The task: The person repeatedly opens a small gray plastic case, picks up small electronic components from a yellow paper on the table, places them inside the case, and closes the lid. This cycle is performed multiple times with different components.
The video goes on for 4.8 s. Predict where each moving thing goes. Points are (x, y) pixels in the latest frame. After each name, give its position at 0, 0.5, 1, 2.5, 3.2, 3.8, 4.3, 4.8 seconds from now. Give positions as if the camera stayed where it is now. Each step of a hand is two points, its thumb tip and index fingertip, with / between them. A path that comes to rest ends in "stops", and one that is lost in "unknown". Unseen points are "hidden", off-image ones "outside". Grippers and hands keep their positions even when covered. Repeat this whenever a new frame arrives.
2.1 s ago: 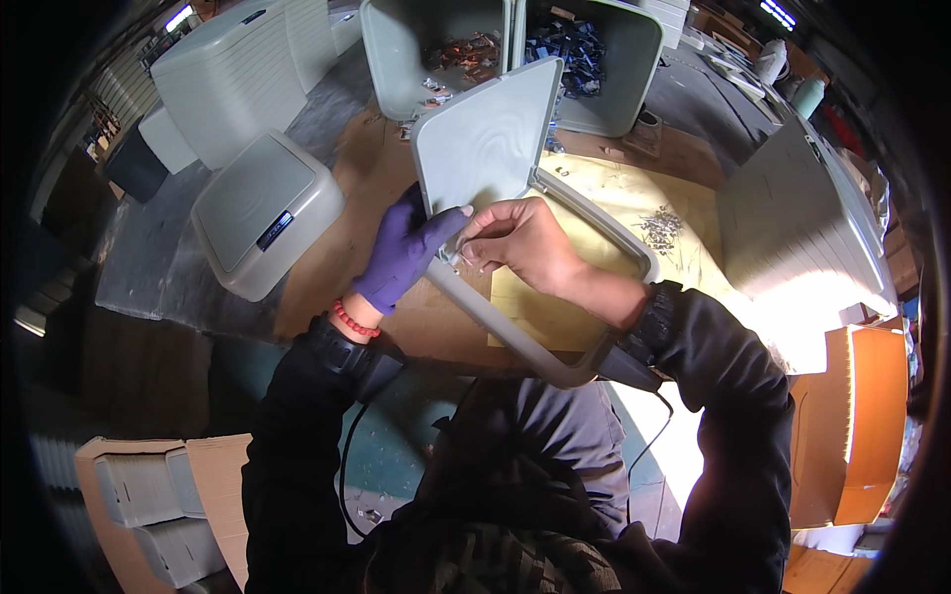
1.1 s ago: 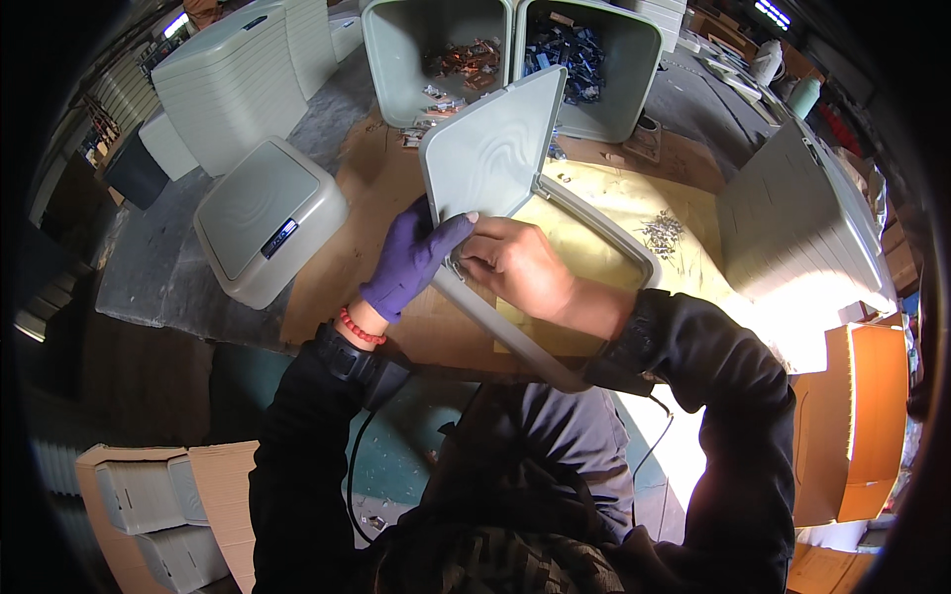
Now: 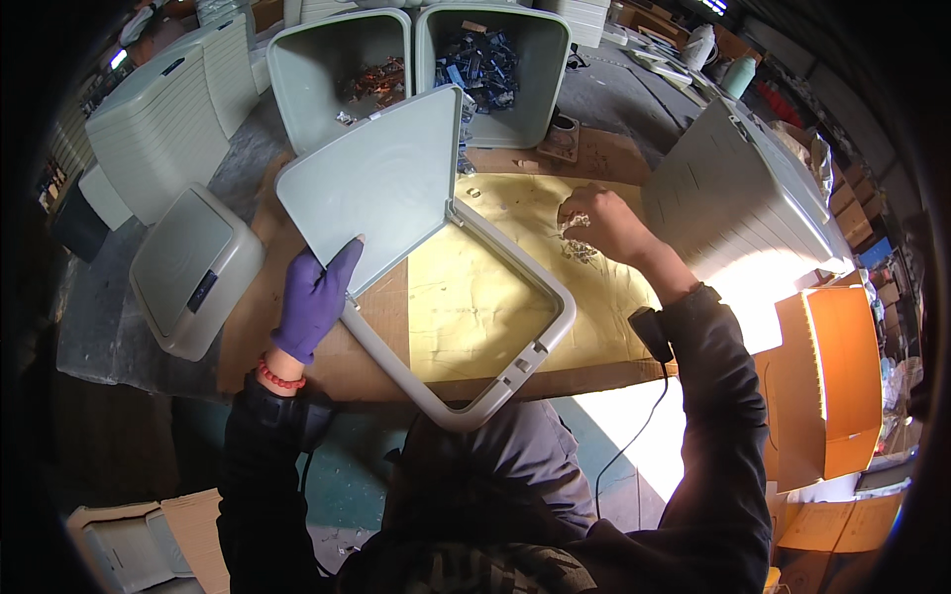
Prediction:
gray hinged plastic lid with frame: (409, 223) (406, 225) (401, 221) (369, 214) (394, 208) (432, 227) (408, 240) (419, 268)
shiny blue latch button: hidden hidden hidden hidden hidden (422, 409) (406, 385) (467, 360)
small metal spring: hidden (526, 214) (457, 205) hidden hidden hidden hidden hidden
left hand: (355, 251)/(358, 242) (360, 249)/(361, 243) (372, 247)/(373, 241) (341, 231)/(326, 220) (511, 379)/(460, 276) (441, 392)/(401, 345) (417, 398)/(386, 373) (466, 268)/(401, 171)
right hand: (568, 233)/(566, 219) (534, 218)/(530, 205) (465, 204)/(462, 199) (471, 164)/(482, 143) (476, 340)/(463, 318) (462, 418)/(440, 323) (440, 421)/(443, 280) (543, 293)/(552, 236)

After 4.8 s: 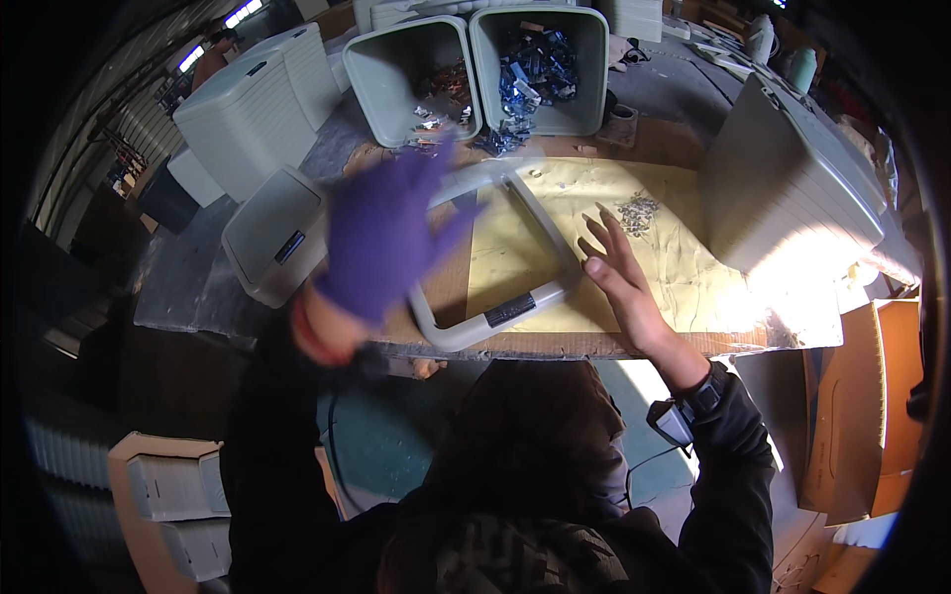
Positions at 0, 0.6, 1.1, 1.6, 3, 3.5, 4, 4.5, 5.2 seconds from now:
gray hinged plastic lid with frame: (468, 223) (313, 227) (272, 213) stops
gray hinged plastic lid with frame: hidden hidden hidden (718, 161) (480, 195) (480, 184) (479, 183) (476, 185) (478, 194)
shiny blue latch button: (510, 309) (361, 288) (292, 240) (282, 240) stops
small metal spring: hidden hidden hidden hidden (541, 213) (442, 253) (444, 258) (440, 258) hidden
left hand: (506, 222)/(454, 147) (352, 318)/(316, 275) (281, 264)/(252, 238) (383, 254)/(358, 171) (454, 225)/(448, 210) (446, 216)/(447, 207) (443, 215)/(446, 207) (442, 215)/(442, 200) (444, 222)/(444, 217)
right hand: (587, 258)/(603, 212) (590, 290)/(602, 200) unknown

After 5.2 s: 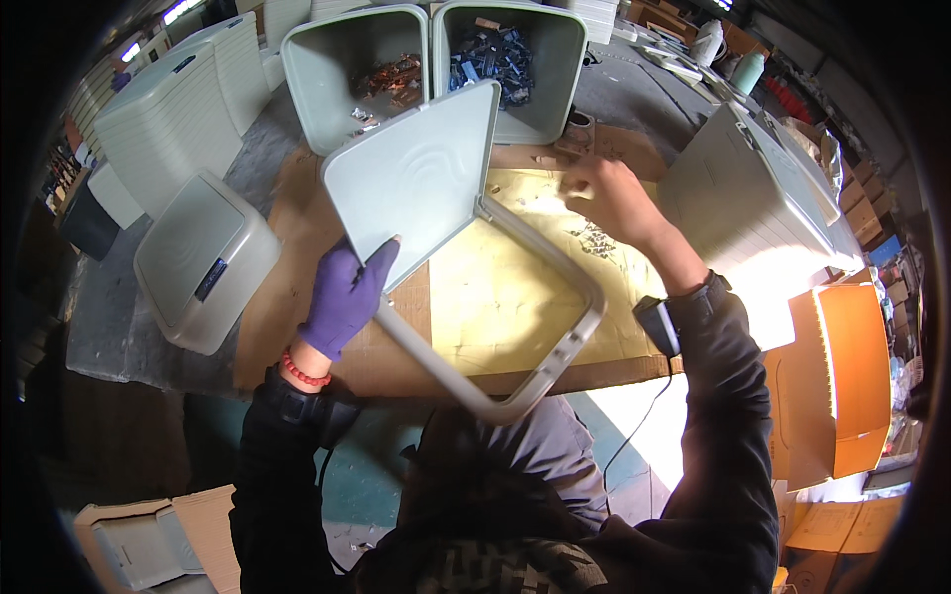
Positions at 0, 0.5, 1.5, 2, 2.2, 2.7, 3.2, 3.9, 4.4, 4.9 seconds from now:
small metal spring: hidden (562, 217) (485, 203) (487, 207) (484, 204) (478, 200) (472, 196) stops
right hand: (560, 206)/(558, 193) (570, 226)/(565, 218) (497, 206)/(497, 200) (500, 213)/(502, 207) (492, 206)/(501, 188) (496, 192)/(500, 171) (483, 196)/(479, 181) (477, 191)/(480, 182) (485, 198)/(485, 196) (480, 196)/(487, 187)

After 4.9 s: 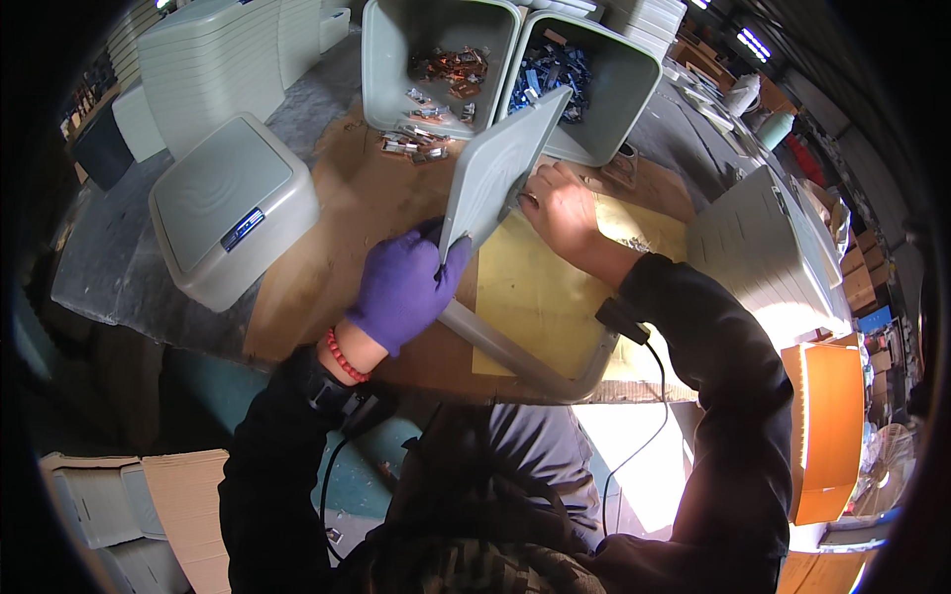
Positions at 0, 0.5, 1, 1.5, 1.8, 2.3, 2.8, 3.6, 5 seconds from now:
gray hinged plastic lid with frame: (490, 208) (463, 198) (442, 189) (459, 181) (491, 195) (516, 218) (468, 197) (522, 231) (370, 264)
shiny blue latch button: hidden hidden (522, 155) (562, 132) (592, 185) (546, 324) (534, 331) (454, 387) (414, 376)
left hand: (465, 241)/(450, 245) (421, 216)/(414, 210) (399, 216)/(392, 208) (419, 205)/(391, 165) (467, 248)/(429, 175) (562, 332)/(587, 274) (502, 268)/(495, 213) (493, 392)/(464, 338) (379, 396)/(351, 344)
right hand: (528, 203)/(538, 195) (541, 165)/(543, 151) (532, 165)/(526, 144) (571, 138)/(558, 127) (612, 201)/(604, 171) (552, 333)/(562, 318) (553, 324)/(549, 315) (512, 418)/(529, 323) (591, 380)/(601, 286)

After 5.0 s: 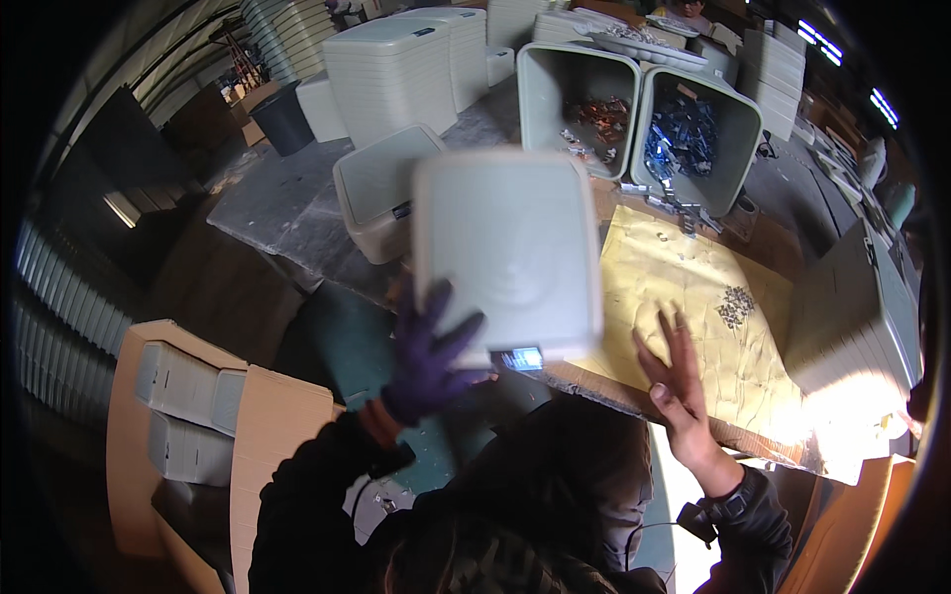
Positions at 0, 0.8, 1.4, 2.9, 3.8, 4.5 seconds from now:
gray hinged plastic lid with frame: (505, 255) (401, 172) stops
gray hinged plastic lid with frame: hidden (920, 311) (632, 314) (612, 235) (619, 227) (610, 225)
shiny blue latch button: (517, 358) (416, 194) stops
small metal spring: hidden hidden hidden (674, 305) (567, 284) (558, 279)
left hand: (482, 359)/(473, 309) (425, 196)/(422, 157) (588, 291)/(607, 253) (577, 247)/(579, 240) (580, 244)/(581, 240) (570, 233)/(566, 242)

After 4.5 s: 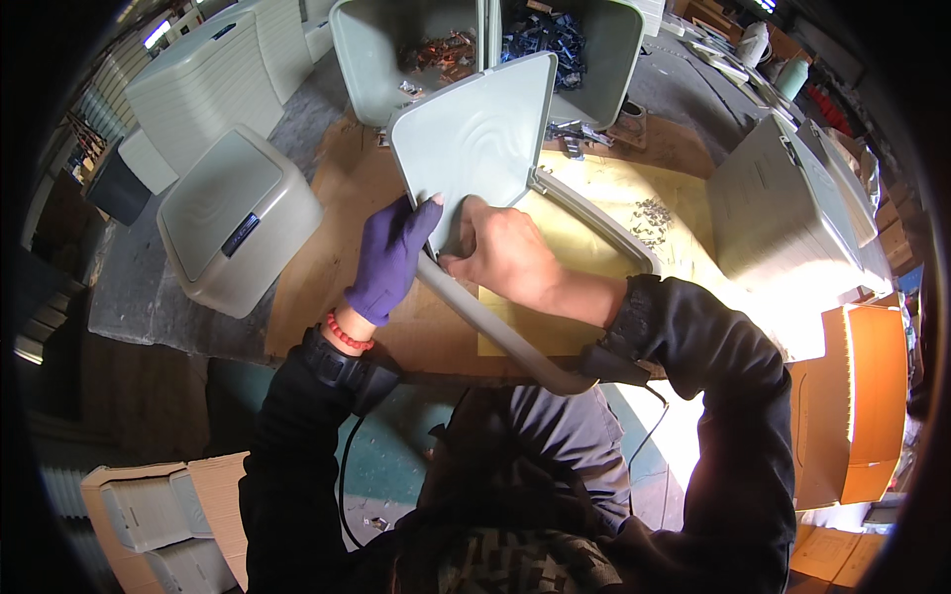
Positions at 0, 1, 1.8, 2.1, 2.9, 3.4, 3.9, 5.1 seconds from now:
small metal spring: hidden (600, 195) (531, 178) (532, 179) (534, 179) (530, 176) hidden hidden
left hand: (436, 204)/(434, 214) (445, 219)/(439, 216) (452, 221)/(445, 214) (450, 219)/(444, 213) (453, 218)/(445, 206) (460, 222)/(450, 214) (422, 204)/(398, 191) (533, 328)/(517, 295)
right hand: (451, 264)/(471, 241) (604, 188)/(602, 170) (537, 179)/(535, 171) (544, 183)/(546, 178) (551, 183)/(548, 178) (540, 184)/(542, 175) (612, 122)/(609, 110) (553, 335)/(544, 288)

